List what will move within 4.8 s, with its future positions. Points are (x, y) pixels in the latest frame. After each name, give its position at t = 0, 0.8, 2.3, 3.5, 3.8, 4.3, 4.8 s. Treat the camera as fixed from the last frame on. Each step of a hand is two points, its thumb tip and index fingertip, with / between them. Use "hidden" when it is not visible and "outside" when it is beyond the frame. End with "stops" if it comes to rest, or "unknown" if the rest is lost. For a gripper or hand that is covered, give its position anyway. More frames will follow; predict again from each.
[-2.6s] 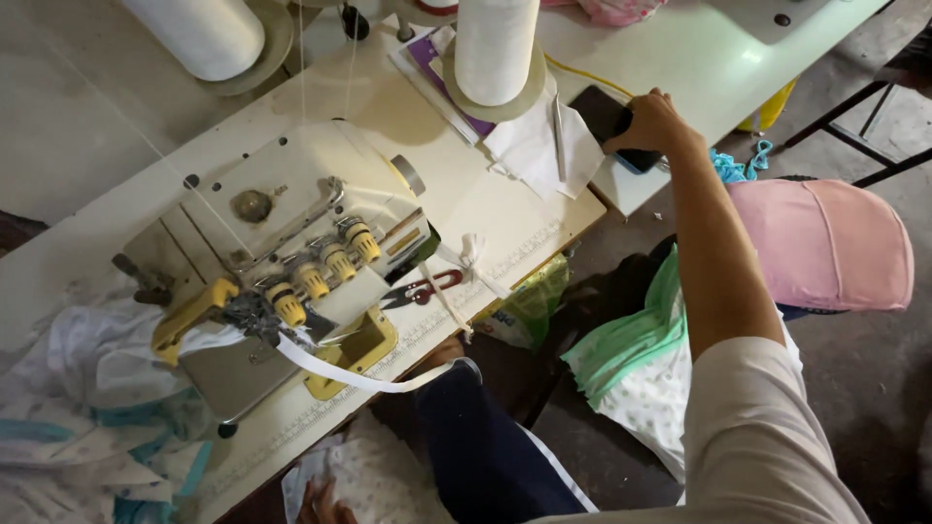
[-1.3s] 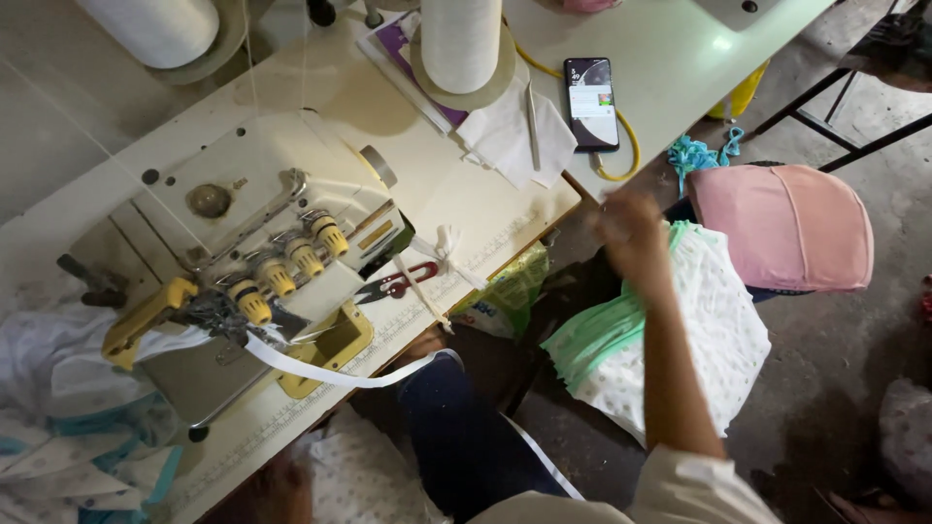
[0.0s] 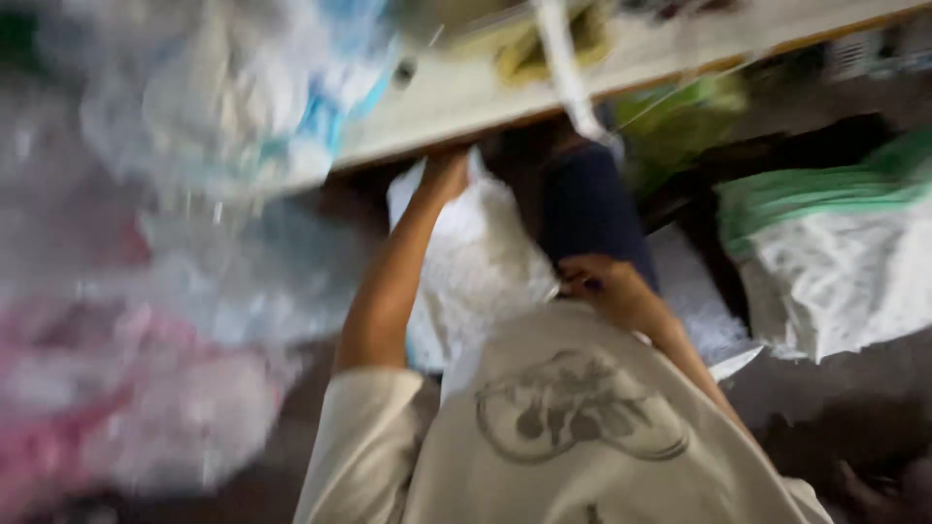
white elastic strip: (564, 65) (564, 65) (536, 128) (532, 24) (547, 131) (542, 112) (546, 59)
dotted fabric piece with blue trim: (469, 262) (428, 245) (458, 163) (401, 60) (396, 39) (441, 106) (413, 63)
left hand: (467, 176)/(467, 171) (376, 131)/(382, 126) (407, 175)/(377, 186) (246, 39)/(242, 55) (278, 127)/(276, 120) (388, 210)/(385, 218) (320, 142)/(323, 160)
right hand: (571, 293)/(562, 267) (498, 299)/(498, 267) (541, 250)/(545, 227) (537, 72)/(536, 53) (569, 232)/(556, 234) (552, 212)/(544, 213) (558, 141)/(548, 133)

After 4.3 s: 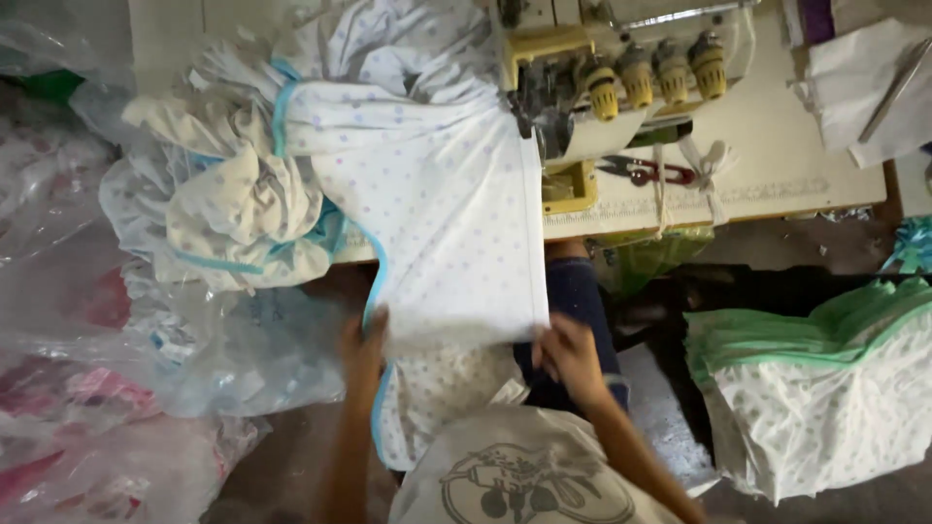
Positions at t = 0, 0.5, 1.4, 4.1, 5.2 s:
white elastic strip: (536, 233) (546, 200) (552, 229) (559, 231) (557, 220)
bunch of dotted garments with blue trim: (218, 189) (218, 189) (228, 161) (127, 274) (170, 243)
dotted fabric piece with blue trim: (444, 218) (425, 190) (443, 66) (416, 173) (357, 193)
clear plastic bag: (226, 349) (226, 349) (226, 349) (226, 349) (106, 423)
left hand: (383, 307)/(378, 312) (331, 250)/(330, 266) (397, 76)/(376, 36) (38, 309)/outside outside
right hand: (541, 325)/(534, 325) (552, 273)/(543, 264) (554, 340)/(545, 334) (477, 345)/(479, 318) (254, 328)/(243, 327)

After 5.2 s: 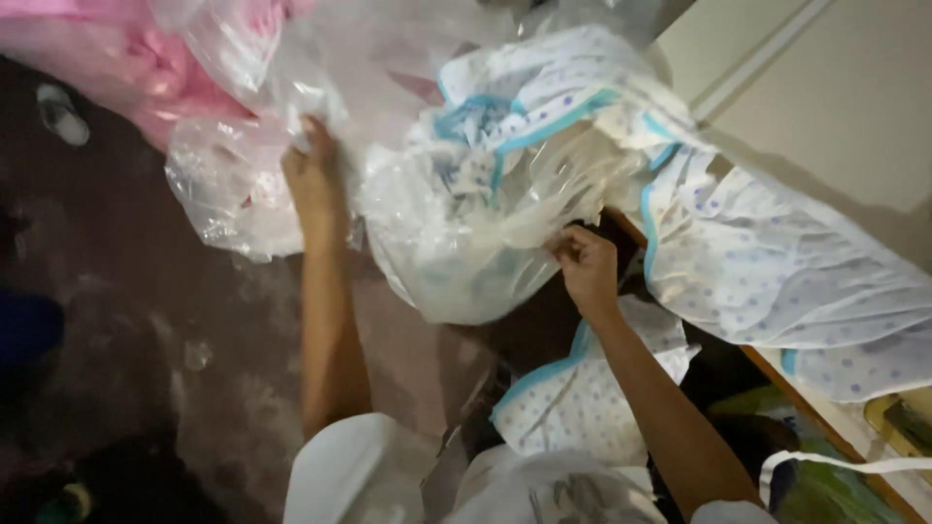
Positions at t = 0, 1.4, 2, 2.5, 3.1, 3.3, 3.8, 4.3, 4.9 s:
white elastic strip: (845, 464) (845, 464) (802, 432) (928, 488) outside outside outside (834, 434) (822, 435)
dotted fabric piece with blue trim: (582, 393) (619, 377) (585, 383) (597, 385) (765, 391) (810, 426) (801, 455) (859, 428) (795, 364)
clear plastic bag: (444, 218) (664, 293) stops
left hand: (305, 123)/(324, 141) (717, 362)/(709, 365) (688, 373)/(706, 370) (699, 374)/(697, 370) outside outside outside (906, 396)/(899, 383) (648, 334)/(624, 335)
right hand: (554, 250)/(551, 242) (650, 490)/(660, 459) (728, 504)/(772, 518) outside (698, 499)/(693, 501) (763, 500)/(772, 492) outside outside/(745, 513) outside

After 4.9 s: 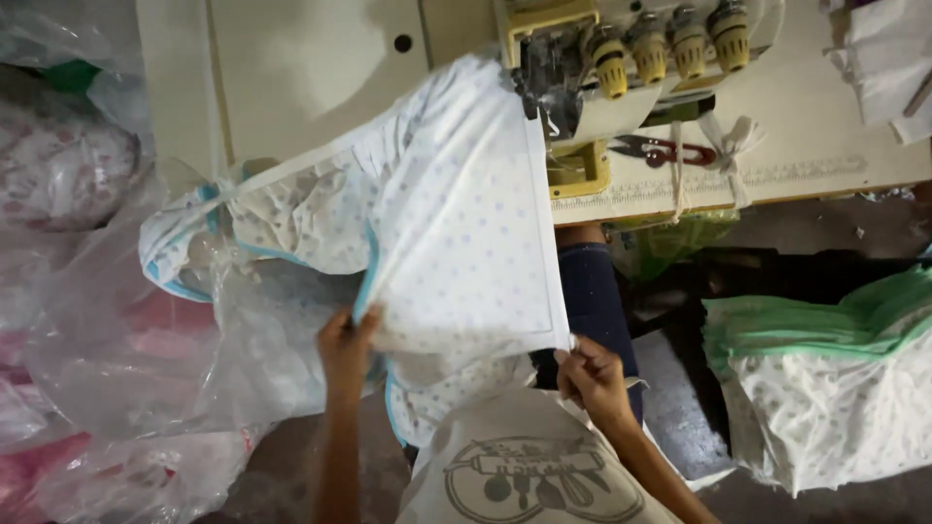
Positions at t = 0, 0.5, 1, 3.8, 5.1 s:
white elastic strip: (548, 233) (542, 194) (544, 206) hidden (545, 222)
dotted fabric piece with blue trim: (459, 226) (438, 186) (337, 139) stops
dotted fabric piece with blue trim: (444, 390) (444, 390) (444, 390) (466, 340) (464, 301)
left hand: (372, 310)/(363, 328) (318, 207)/(313, 226) (236, 121)/(223, 120) (483, 269)/(491, 268) (523, 165)/(533, 136)
right hand: (558, 354)/(554, 353) (548, 267)/(546, 249) (558, 285)/(549, 275) unknown

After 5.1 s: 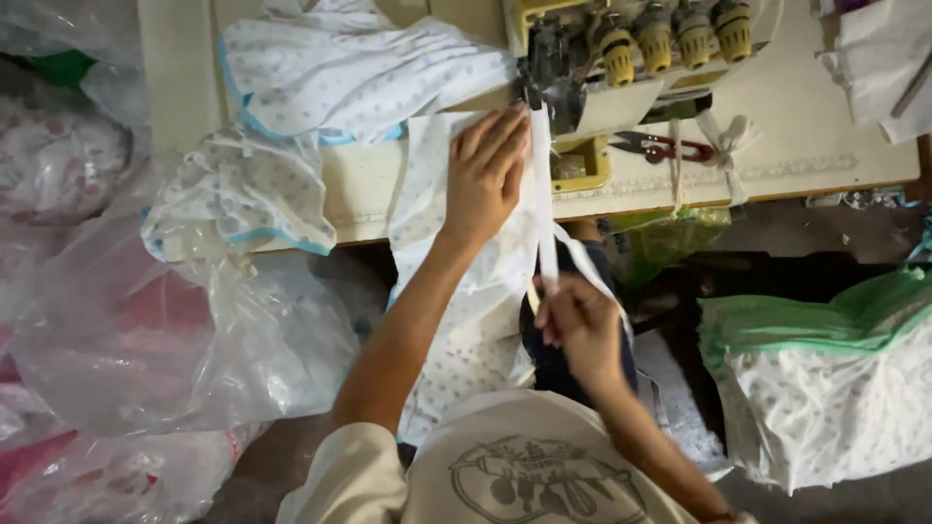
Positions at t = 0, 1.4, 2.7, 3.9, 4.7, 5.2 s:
white elastic strip: (545, 204) (548, 189) (549, 207) (588, 188) (574, 200) (574, 200)
dotted fabric piece with blue trim: (466, 277) (452, 170) (470, 191) hidden (379, 64) (379, 64)
dotted fabric piece with blue trim: hidden (454, 317) (454, 317) (454, 317) (456, 330) (472, 334)
left hand: (524, 146)/(534, 116) (326, 201)/(321, 215) (381, 289)/(376, 304) unknown
right hand: (555, 284)/(542, 301) (556, 280)/(553, 247) (557, 307)/(553, 300) (635, 280)/(638, 284) (484, 329)/(502, 282) (538, 381)/(535, 358)

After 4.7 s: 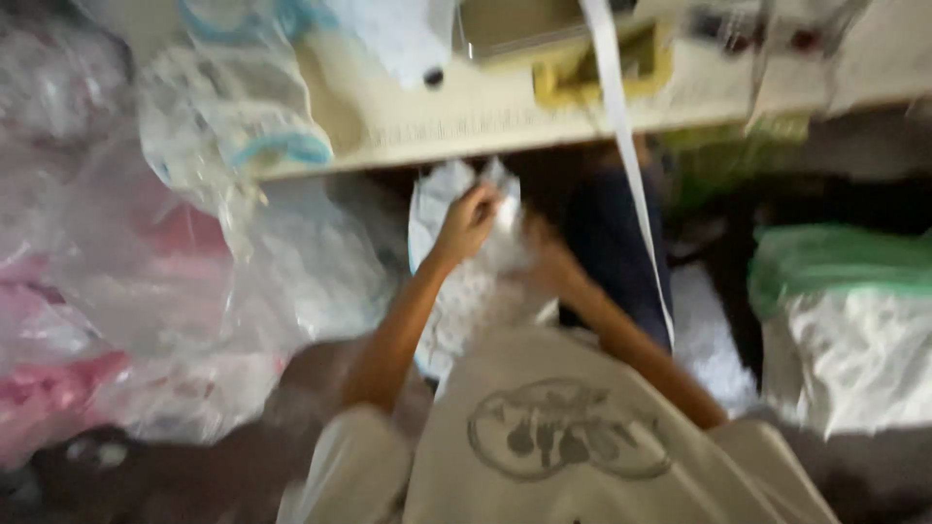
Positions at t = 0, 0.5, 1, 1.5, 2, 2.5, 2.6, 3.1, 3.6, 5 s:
white elastic strip: (623, 131) (623, 131) (623, 131) (607, 77) (577, 132) (558, 116) (572, 134) (589, 133) (578, 66) (589, 57)
dotted fabric piece with blue trim: (473, 277) (492, 280) (389, 237) (420, 205) (462, 190) (492, 121) (492, 145) (479, 113) (429, 17) (439, 17)
left hand: (488, 198)/(492, 197) (511, 208)/(515, 193) (285, 112)/(270, 92) (544, 52)/(561, 20) (560, 44)/outside (436, 189)/(421, 190) (414, 221)/(408, 230) (333, 175)/(327, 188) outside (315, 91)/(316, 116)
right hand: (507, 271)/(529, 219) (563, 324)/(561, 301) (503, 334)/(518, 303) (613, 105)/(638, 80) (581, 250)/(564, 246) (538, 237)/(534, 233) (566, 273)/(560, 276) (592, 261)/(586, 233) (581, 126)/(582, 103) (592, 114)/(589, 104)

